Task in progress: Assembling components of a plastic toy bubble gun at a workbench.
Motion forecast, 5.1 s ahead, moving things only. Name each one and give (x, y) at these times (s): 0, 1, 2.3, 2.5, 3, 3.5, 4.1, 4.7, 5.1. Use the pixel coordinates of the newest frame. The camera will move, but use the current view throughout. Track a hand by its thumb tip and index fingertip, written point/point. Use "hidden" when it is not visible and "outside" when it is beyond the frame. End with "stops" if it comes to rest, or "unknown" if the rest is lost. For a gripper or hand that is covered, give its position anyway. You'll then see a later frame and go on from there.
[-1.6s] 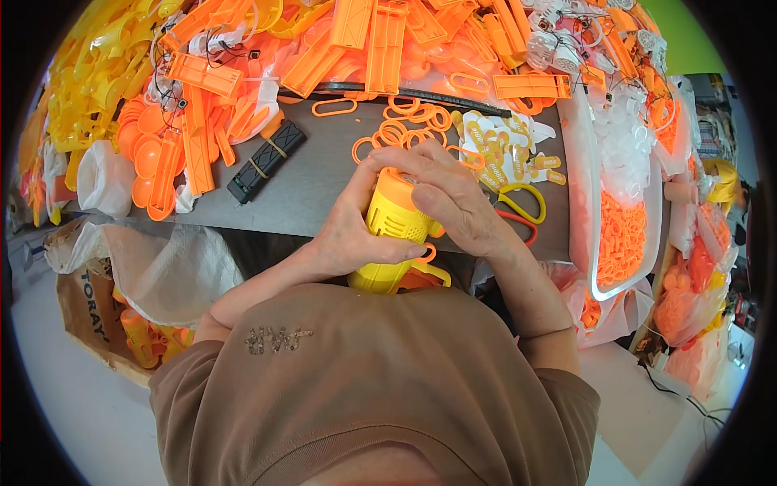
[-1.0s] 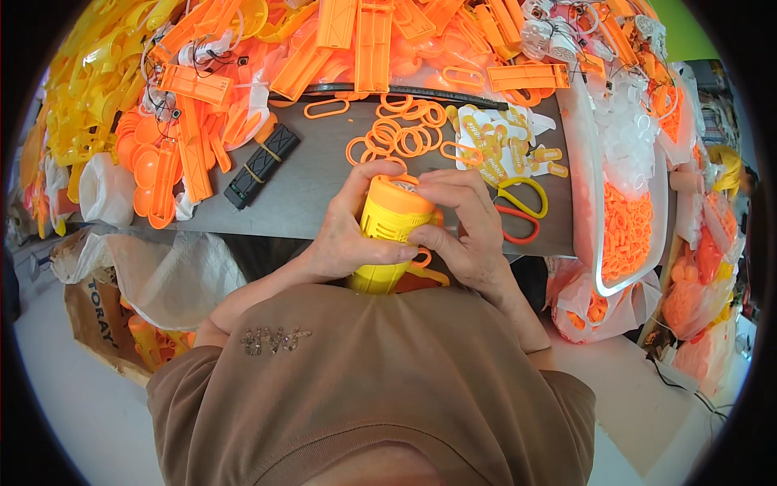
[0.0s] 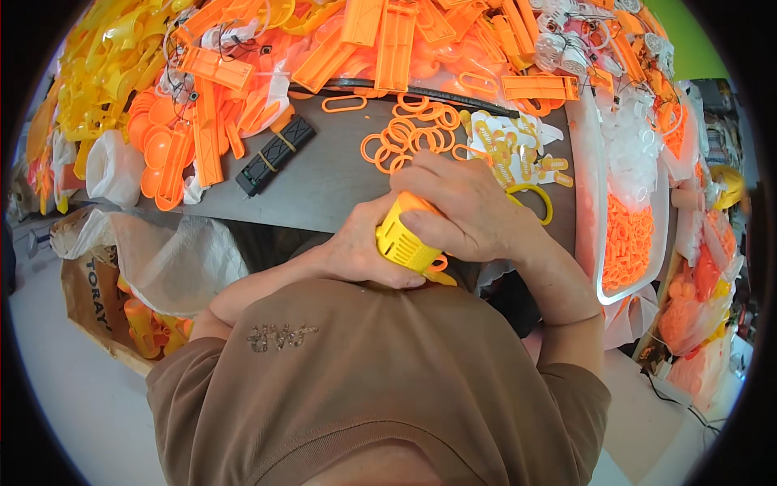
yellow toy bubble gun: (410, 236) (407, 194) (401, 189) (396, 188) (392, 188) (397, 185) (393, 199) (413, 192) (416, 199)
narrow orange plastic strip: hidden hidden (260, 117) (256, 118) (261, 114) (260, 113) (365, 153) (398, 160) (402, 169)
left hand: (417, 283)/(432, 221) (377, 206)/(373, 164) (243, 114)/(233, 114) (238, 124)/(232, 120) (254, 125)/(252, 111) (255, 126)/(243, 116) (363, 177)/(373, 150) (406, 241)/(393, 143) (404, 232)/(400, 156)
right hand: (411, 221)/(404, 188) (490, 185)/(470, 154) (476, 161)/(455, 136) (463, 161)/(450, 134) (458, 160)/(447, 133) (469, 156)/(451, 130) (447, 160)/(429, 127) (461, 163)/(447, 144) (461, 173)/(448, 156)

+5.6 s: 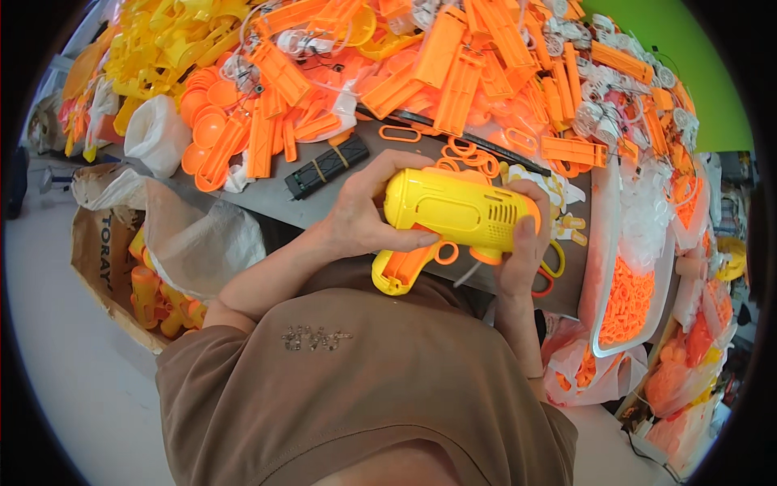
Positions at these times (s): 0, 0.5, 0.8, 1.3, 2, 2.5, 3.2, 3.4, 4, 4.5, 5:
yellow toy bubble gun: (452, 214) (474, 199) (470, 197) (477, 201) (470, 207) (468, 211) (442, 248) (433, 264) (432, 247) (406, 185) (431, 176)
narrow orange plastic strip: (461, 175) hidden hidden hidden (482, 162) (476, 171) (441, 213) (429, 237) (431, 218) hidden hidden
orange dome cap: hidden hidden hidden (190, 93) (393, 163) (401, 179) (362, 225) (356, 247) (361, 233) (356, 184) (386, 174)
left hand: (432, 239)/(429, 167) (284, 128)/(267, 112) (203, 110)/(194, 104) (179, 95)/(171, 95) (407, 187)/(416, 123) (426, 203)/(424, 141) (374, 171)/(433, 177) (388, 156)/(456, 197) (414, 151)/(460, 194) (209, 37)/(218, 29) (70, 154)/(72, 162)
right hand: (527, 216)/(515, 187) (550, 204)/(530, 181) (546, 200)/(527, 177) (554, 204)/(535, 179) (551, 244)/(549, 197) (545, 241)/(544, 194) (508, 286)/(528, 223) (487, 303)/(516, 247) (518, 268)/(505, 225) (440, 190)/(453, 163) (467, 170)/(478, 157)

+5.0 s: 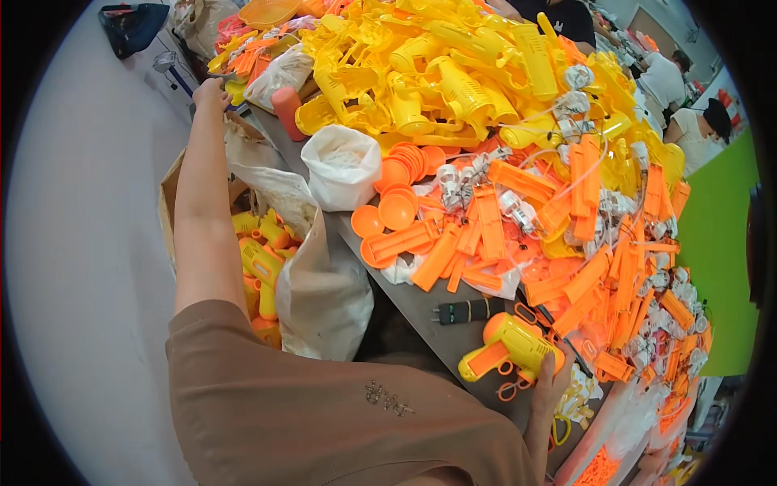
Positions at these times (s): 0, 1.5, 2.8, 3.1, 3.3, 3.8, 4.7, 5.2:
orange dome cap: (494, 328) (494, 352) (487, 322) stops
metal tray of toy parts: (249, 55) (234, 62) outside (576, 67) (649, 150) (668, 173) (638, 113) (646, 117)
orange battery holder with wired motor: hidden hidden hidden hidden hidden (697, 238) (651, 150) (712, 143)
left hand: (223, 78)/(216, 86) (201, 90)/(202, 87) (267, 7)/outside (406, 6)/(448, 7) (514, 46)/(555, 62) (610, 141)/(618, 160) (596, 110)/(591, 90) (608, 98)/(606, 103)
right hand: (550, 356)/(558, 347) (561, 355)/(560, 351) (569, 348)/(583, 331) (578, 376)/(599, 359) (630, 382)/(648, 361) (691, 296)/(716, 289) (647, 153)/(654, 148) (725, 119)/(710, 112)

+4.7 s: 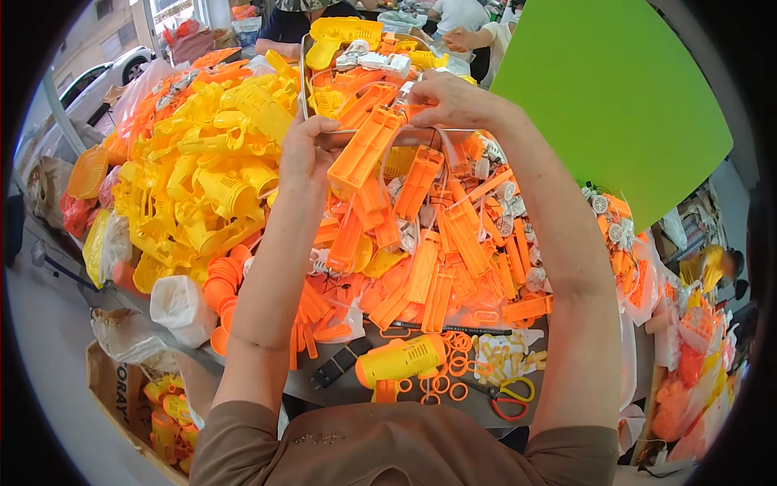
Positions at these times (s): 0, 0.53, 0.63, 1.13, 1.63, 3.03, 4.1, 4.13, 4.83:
metal tray of toy parts: (382, 87) (398, 82) (398, 82) (399, 79) (393, 78) (474, 46) hidden hidden hidden
orange battery holder with wired motor: (419, 109) (490, 45) (501, 42) (506, 30) (468, 46) hidden hidden hidden hidden
left hand: (330, 124)/(325, 105) (339, 101)/(347, 105) (337, 99)/(345, 102) (342, 97)/(347, 100) (341, 99)/(346, 102) (397, 43)/(394, 49) (211, 434)/(170, 467) (212, 434)/(171, 468) (224, 459)/(200, 482)
right hand: (414, 117)/(423, 104) (493, 8)/(472, 17) (489, 3)/(478, 12) outside/(477, 3) (442, 46)/(448, 42) (508, 73)/(498, 50) (475, 85)/(475, 88) (475, 84)/(475, 89) (457, 75)/(457, 69)

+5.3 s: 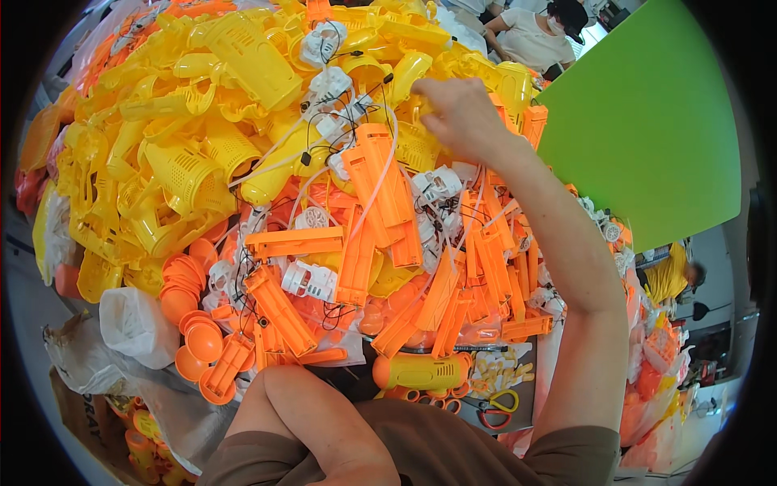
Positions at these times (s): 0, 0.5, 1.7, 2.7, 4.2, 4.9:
yellow toy bubble gun: (420, 372) (420, 372) (420, 372) (430, 375) (456, 395) (383, 375)
orange dome cap: (380, 372) (380, 372) (380, 372) (383, 373) (412, 399) (362, 418)
right hand: (427, 117)/(422, 89) (453, 74)/(452, 64) (481, 398)/(484, 373) (467, 384)/(477, 349) (499, 390)/(496, 367) (463, 415)/(457, 381)

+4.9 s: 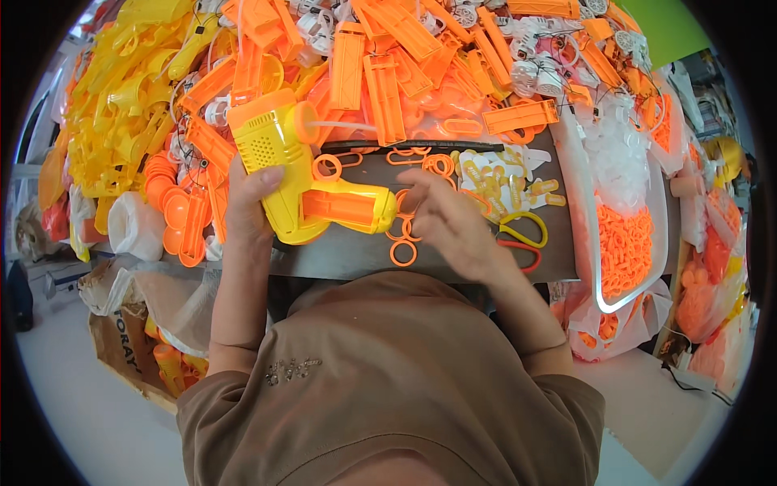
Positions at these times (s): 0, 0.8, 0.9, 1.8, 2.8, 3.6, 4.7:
yellow toy bubble gun: (291, 170) (306, 209) (307, 203) (200, 212) (190, 213) (174, 225) (146, 233)
orange dome cap: (295, 239) (337, 267) (340, 258) (255, 233) (247, 228) (231, 230) (197, 241)
left hand: (279, 175)/(295, 128) (257, 202)/(292, 151) (259, 191)/(288, 146) (151, 220)/(156, 181) (142, 223)/(147, 188) (132, 234)/(136, 203) (108, 252)/(111, 217)
right hand: (415, 217)/(405, 173) (394, 228)/(385, 202) (423, 197)/(410, 185) (525, 441)/(481, 421) unknown

